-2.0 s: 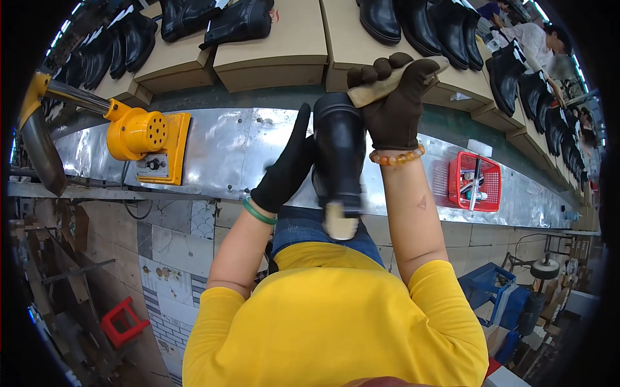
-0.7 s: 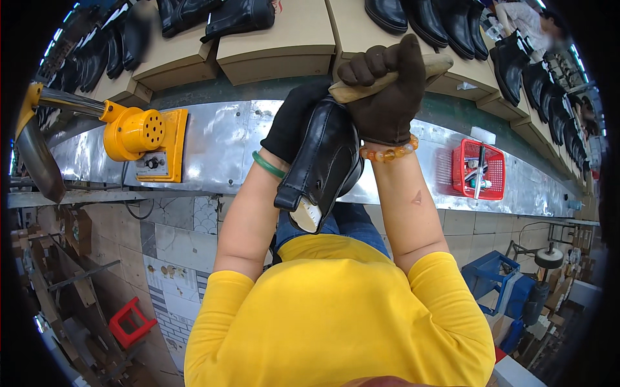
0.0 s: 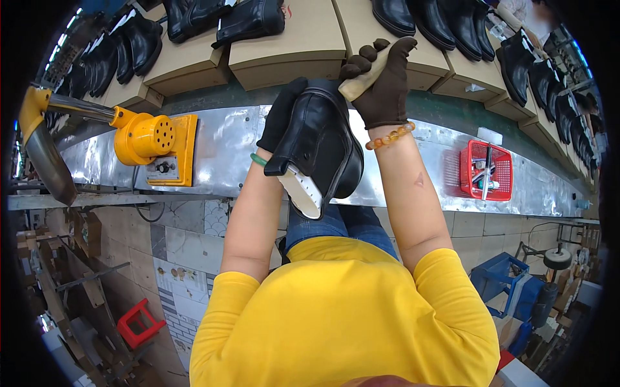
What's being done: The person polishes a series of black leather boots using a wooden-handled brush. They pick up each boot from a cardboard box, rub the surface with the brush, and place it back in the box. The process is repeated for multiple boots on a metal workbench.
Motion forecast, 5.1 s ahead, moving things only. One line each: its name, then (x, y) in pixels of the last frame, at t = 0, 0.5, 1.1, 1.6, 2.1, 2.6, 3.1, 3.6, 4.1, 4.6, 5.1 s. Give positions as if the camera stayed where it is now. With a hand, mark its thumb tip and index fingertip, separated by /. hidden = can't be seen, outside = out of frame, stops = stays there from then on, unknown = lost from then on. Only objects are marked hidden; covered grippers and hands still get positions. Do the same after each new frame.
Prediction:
black leather ankle boot: (317, 147) (322, 149) (314, 150) (321, 147) (326, 151) (323, 153) (313, 160) (304, 146) (270, 150) (324, 144) (351, 140)
wooden-handled brush: (376, 70) (379, 56) (379, 72) (372, 61) (377, 63) (373, 65) (363, 59) (371, 78) (375, 138) (370, 161) (366, 187)
left hand: (302, 83)/(323, 89) (312, 79)/(327, 85) (301, 81)/(318, 88) (302, 80)/(320, 86) (311, 81)/(324, 87) (310, 83)/(323, 87) (314, 99)/(320, 94) (284, 85)/(308, 92) (240, 109)/(266, 105) (273, 100)/(284, 79) (304, 88)/(310, 72)
right hand: (417, 40)/(379, 45) (377, 22)/(360, 43) (381, 37)/(369, 49) (362, 27)/(357, 42) (362, 26)/(359, 41) (361, 22)/(356, 45) (326, 42)/(333, 55) (383, 47)/(376, 61) (362, 120)/(364, 130) (351, 164)/(346, 155) (361, 152)/(355, 142)

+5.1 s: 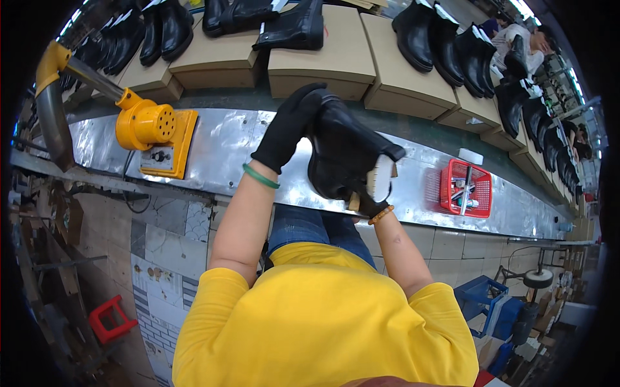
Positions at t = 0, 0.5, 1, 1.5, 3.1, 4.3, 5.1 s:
black leather ankle boot: (347, 150) (329, 124) (368, 23) stops
wooden-handled brush: (356, 196) (366, 175) (417, 166) (415, 171) (415, 171) (412, 165) (414, 161)
black leather ankle boot: (516, 58) (516, 58) (516, 58) (515, 55) (286, 166) (154, 195) (136, 191)
left hand: (313, 97)/(319, 84) (344, 155)/(324, 116) (378, 32)/(359, 6) (358, 76)/(347, 45) (239, 217)/(242, 198) (117, 197)/(126, 185) (106, 205)/(112, 192)
right hand: (353, 164)/(349, 156) (352, 171)/(353, 156) (408, 164)/(420, 154) (499, 75)/(521, 89) (304, 142)/(300, 103) (408, 166)/(417, 152) (411, 165)/(419, 150)

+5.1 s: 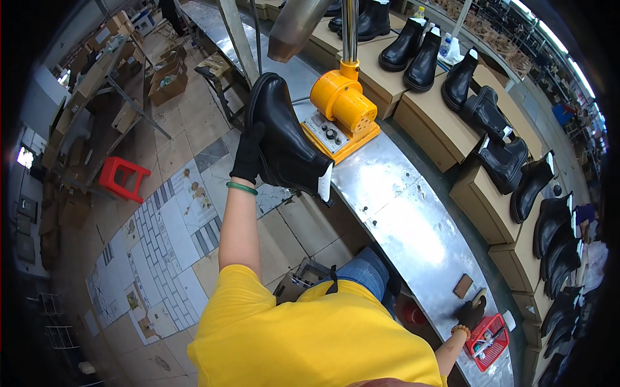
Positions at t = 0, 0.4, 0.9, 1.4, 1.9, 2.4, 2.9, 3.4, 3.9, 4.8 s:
wooden-handled brush: (477, 302) (476, 301) (476, 300) (476, 299) (497, 284) (496, 248) (488, 247) (481, 262) (474, 272) (477, 270)
black leather ankle boot: (286, 140) (277, 148) (293, 146) (302, 154) (405, 241) (413, 258) (419, 261) (416, 278) stops
left hand: (259, 124)/(268, 120) (243, 135)/(267, 123) (266, 123)/(277, 119) (293, 136)/(291, 125) (416, 219)/(422, 219) (434, 229)/(435, 239) (446, 259)/(444, 242) (447, 284)/(441, 262) stops
right hand: (471, 303)/(483, 296) (471, 303)/(483, 296) (471, 302)/(482, 295) (470, 299)/(483, 295) (508, 286)/(505, 274) (507, 249)/(503, 235) (500, 239)/(488, 237) (484, 250)/(481, 254) (486, 264)/(477, 264) (477, 258)/(475, 264)

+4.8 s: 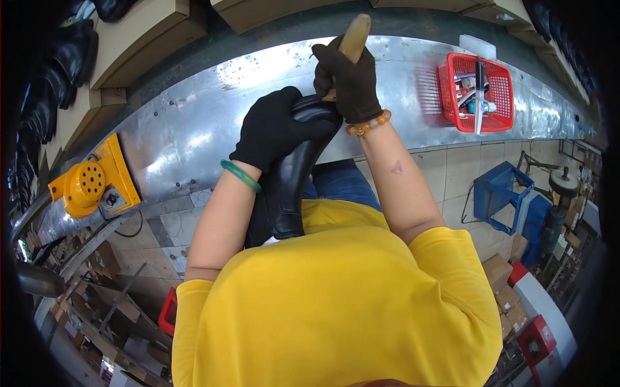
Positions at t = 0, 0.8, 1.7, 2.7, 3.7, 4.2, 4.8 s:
wooden-handled brush: (346, 58) (352, 61) (291, 120) (375, 52) (382, 72) stops
black leather ankle boot: (289, 169) (288, 168) (230, 170) (201, 172) hidden hidden hidden
left hand: (329, 128)/(301, 107) (326, 128)/(300, 105) (231, 128)/(217, 99) (148, 124)/(131, 105) outside (215, 90)/(213, 78) (214, 90)/(212, 76)
right hand: (319, 49)/(332, 56) (338, 38)/(343, 49) (269, 119)/(263, 102) (357, 50)/(376, 37) outside unknown

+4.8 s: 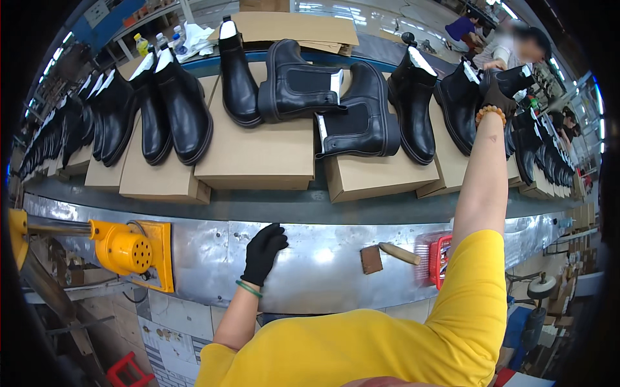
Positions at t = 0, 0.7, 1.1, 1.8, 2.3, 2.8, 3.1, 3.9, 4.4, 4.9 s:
wooden-handled brush: (399, 253) (399, 253) (399, 253) (399, 253) (399, 253) (395, 244) (393, 238) (394, 232) (394, 231) (402, 241)
black leather ankle boot: (358, 121) (355, 123) (353, 175) (220, 313) (198, 340) (134, 332) (107, 321) (103, 319) (94, 322) (126, 319)
left hand: (279, 239)/(278, 226) (280, 231)/(279, 218) (293, 250)/(285, 233) (221, 325)/(196, 301) (207, 357)/(176, 347) (148, 355)/(132, 357) (118, 339)/(105, 342) (103, 331)/(91, 332) (99, 335)/(87, 339) (130, 338)/(112, 334)
right hand: (486, 73)/(510, 104) (379, 153)/(380, 101) (376, 210)/(389, 154) (253, 344)/(231, 287) (221, 337)/(193, 293) (380, 239)/(388, 219) (397, 246)/(402, 228) (395, 236)/(400, 224) (393, 235)/(400, 221) (392, 239)/(396, 231)

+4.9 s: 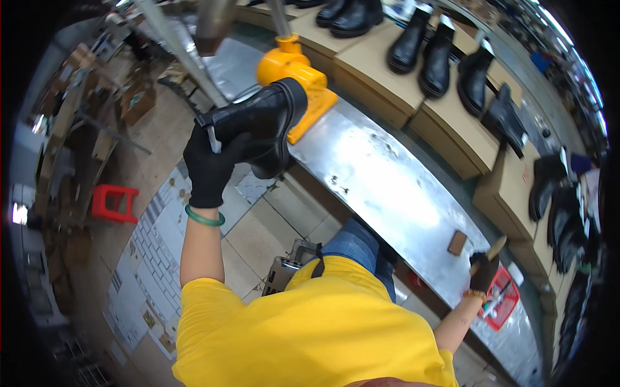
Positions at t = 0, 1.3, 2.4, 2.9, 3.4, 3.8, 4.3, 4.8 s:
wooden-handled brush: (490, 255) (516, 199) (511, 207) (513, 204) (493, 278) (449, 309) (428, 313) (473, 260)
black leather ankle boot: (257, 121) (443, 196) (450, 226) (447, 227) (450, 261) (425, 279) (438, 273) (443, 238)
left hand: (245, 136)/(225, 116) (428, 216)/(435, 188) (423, 262)/(446, 232) (424, 262)/(444, 232) (424, 291)/(451, 258) (421, 302)/(446, 278) (417, 220)/(416, 217) (423, 167)/(434, 160)
right hand: (481, 252)/(485, 250) (505, 176)/(500, 173) (535, 196)/(519, 191) (506, 194)/(507, 181) (500, 262)/(496, 252) (445, 301)/(439, 294) (460, 300)/(450, 281) (450, 248)/(456, 232)

